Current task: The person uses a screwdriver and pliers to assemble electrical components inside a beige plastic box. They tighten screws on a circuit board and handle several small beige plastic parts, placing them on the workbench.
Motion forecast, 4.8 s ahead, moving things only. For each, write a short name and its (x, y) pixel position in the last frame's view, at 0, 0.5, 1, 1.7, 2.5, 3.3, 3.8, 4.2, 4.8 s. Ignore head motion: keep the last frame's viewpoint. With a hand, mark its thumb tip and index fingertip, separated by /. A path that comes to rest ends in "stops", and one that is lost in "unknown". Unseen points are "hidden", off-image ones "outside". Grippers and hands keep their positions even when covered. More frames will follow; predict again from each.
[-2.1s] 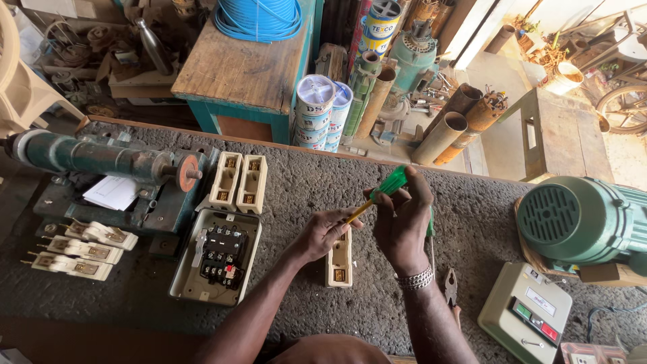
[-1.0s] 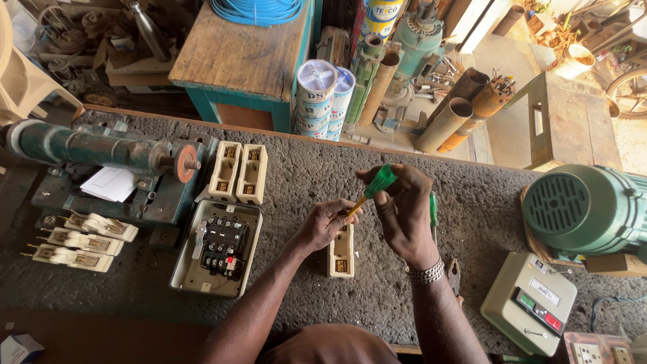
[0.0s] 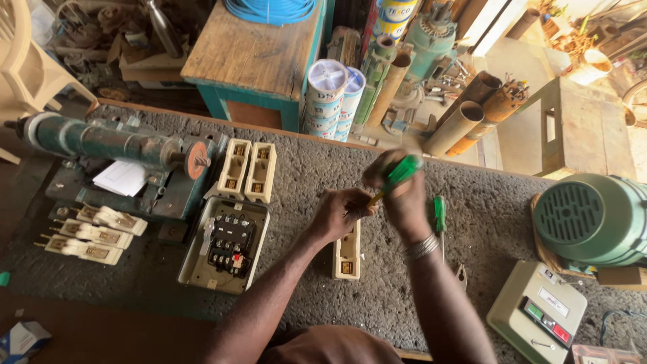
green-handled screwdriver with yellow shaft: (379, 196) (367, 193) (364, 197) (371, 197) (369, 205) (373, 201) (376, 209) (367, 200) (370, 205)
left hand: (373, 206)/(372, 202) (365, 209)/(364, 202) (366, 210)/(359, 204) (364, 213)/(366, 211) (361, 220)/(364, 219) (361, 215)/(363, 214) (365, 218)/(366, 216) (361, 218)/(361, 217) (367, 216)/(362, 210)
right hand: (399, 181)/(379, 177) (364, 202)/(365, 192) (359, 203)/(359, 193) (363, 203)/(364, 193) (362, 213)/(362, 198) (363, 204)/(364, 199) (389, 182)/(389, 179) (371, 189)/(368, 194) (384, 206)/(372, 192)

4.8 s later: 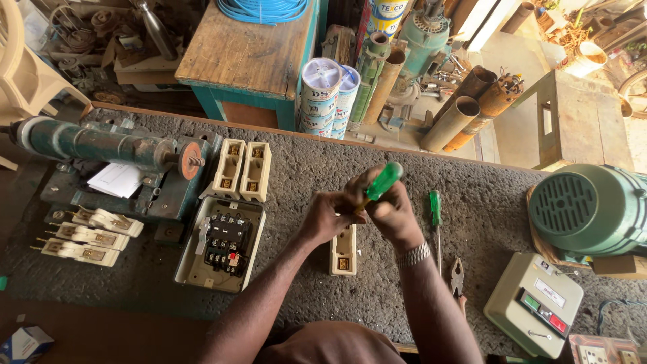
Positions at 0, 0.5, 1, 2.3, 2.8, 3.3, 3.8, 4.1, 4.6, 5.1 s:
green-handled screwdriver with yellow shaft: (365, 202) (361, 195) (364, 197) (368, 201) (363, 202) (421, 185) (400, 223) stops
beige ceramic fuse base: (344, 246) (344, 246) (344, 246) (344, 246) (344, 246) (344, 246) (350, 239) (341, 226) (284, 179) (286, 178)
left hand: (365, 214)/(359, 208) (366, 218)/(361, 190) (365, 214)/(355, 211) (361, 220)/(361, 215) (361, 221)/(352, 214) (342, 223)/(337, 214) (365, 258)/(329, 212) (350, 240)/(331, 202) (294, 181)/(278, 139) (296, 179)/(280, 142)
right hand: (378, 203)/(367, 189) (356, 204)/(360, 187) (351, 208)/(355, 192) (363, 205)/(363, 187) (354, 210)/(353, 192) (404, 199)/(403, 192) (400, 241)/(406, 224) (399, 240)/(405, 224) (397, 241)/(402, 226) (398, 239)/(394, 224)

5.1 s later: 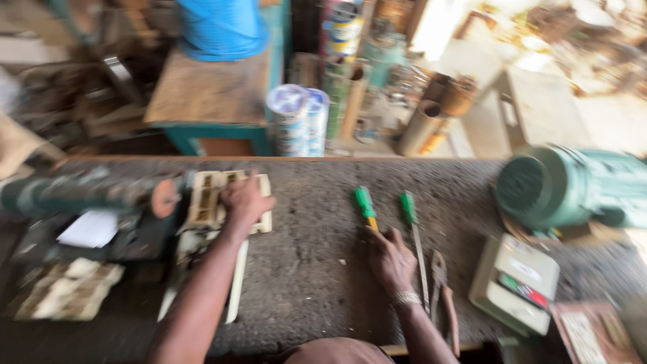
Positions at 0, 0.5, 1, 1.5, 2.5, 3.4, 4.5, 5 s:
green-handled screwdriver with yellow shaft: (373, 225) (390, 236) (421, 226) (398, 218) (322, 245) (89, 336) hidden (111, 311)
green-handled screwdriver with long steel shaft: (419, 245) (419, 245) (426, 225) (392, 231) (318, 247) (89, 345) hidden (102, 321)
pliers with pinkish handle: (441, 285) (441, 285) (441, 285) (441, 285) (436, 266) (115, 343) (113, 326) (99, 323)
left hand: (270, 202)/(251, 169) (272, 197)/(249, 169) (346, 268)/(339, 241) (342, 243)/(335, 231) (331, 251)/(325, 230) (109, 327)/(113, 314) (103, 323)/(104, 322) (97, 323)/(88, 320)
right hand: (373, 241)/(368, 228) (390, 257)/(384, 240) (422, 235)/(426, 225) (397, 227)/(402, 204) (430, 263)/(435, 239) (349, 230)/(346, 211) (341, 247)/(337, 236) (343, 245)/(338, 234)

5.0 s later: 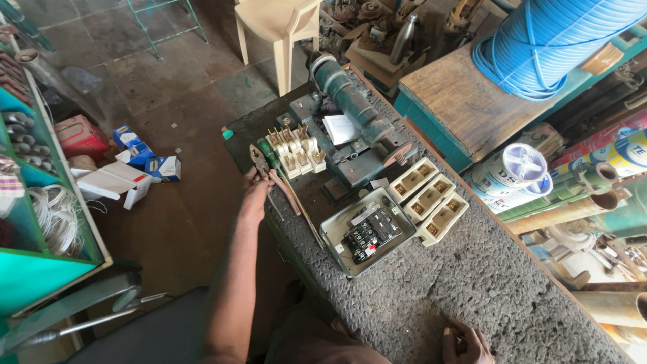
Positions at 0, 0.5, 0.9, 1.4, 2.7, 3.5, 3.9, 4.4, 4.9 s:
beige starter box cover with red and green buttons: outside outside outside outside outside outside (446, 359) (465, 344) outside
left hand: (267, 176)/(265, 169) (285, 212)/(271, 183) (286, 211)/(274, 187) (405, 277)/(410, 263) outside/(506, 350) outside/(519, 347) (476, 325)/(480, 293) (475, 327)/(459, 273) (482, 348)/(494, 312)
right hand: (449, 332)/(454, 320) (450, 329)/(455, 321) (448, 328)/(453, 320) outside outside outside outside outside outside

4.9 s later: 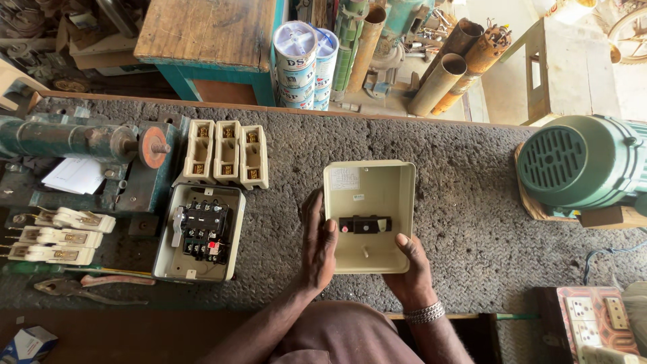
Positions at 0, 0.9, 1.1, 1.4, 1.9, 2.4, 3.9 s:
beige starter box cover with red and green buttons: (368, 216) (378, 222) (376, 224) (381, 228) (380, 227) (385, 232) (374, 232)
left hand: (331, 225)/(323, 188) (333, 232)/(333, 193) (332, 236)/(332, 194) (339, 240)/(335, 196) (329, 229)/(343, 206) (336, 243)/(351, 208) (331, 234)/(346, 211)
right hand: (401, 239)/(380, 223) (403, 249)/(379, 229) (402, 252)/(379, 230) (402, 259)/(382, 234) (404, 267)/(385, 237) (405, 273)/(393, 241) (400, 266)/(381, 237)

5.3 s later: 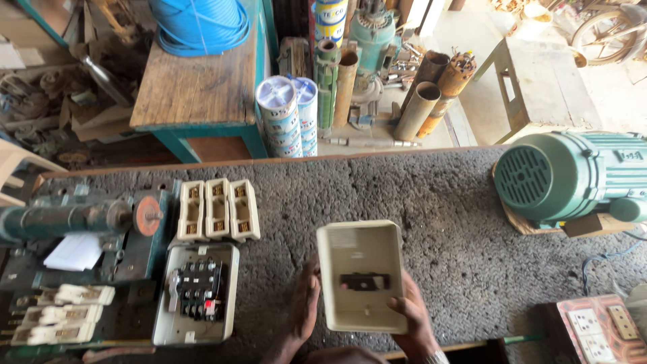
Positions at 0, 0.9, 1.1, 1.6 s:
beige starter box cover with red and green buttons: (362, 276) (502, 256) (493, 249) (481, 264)
left hand: (310, 280)/(323, 255) (325, 288)/(326, 283) stops
right hand: (398, 304)/(383, 269) (486, 285)/(524, 263) (470, 267)/(505, 255) (448, 267)/(483, 239)

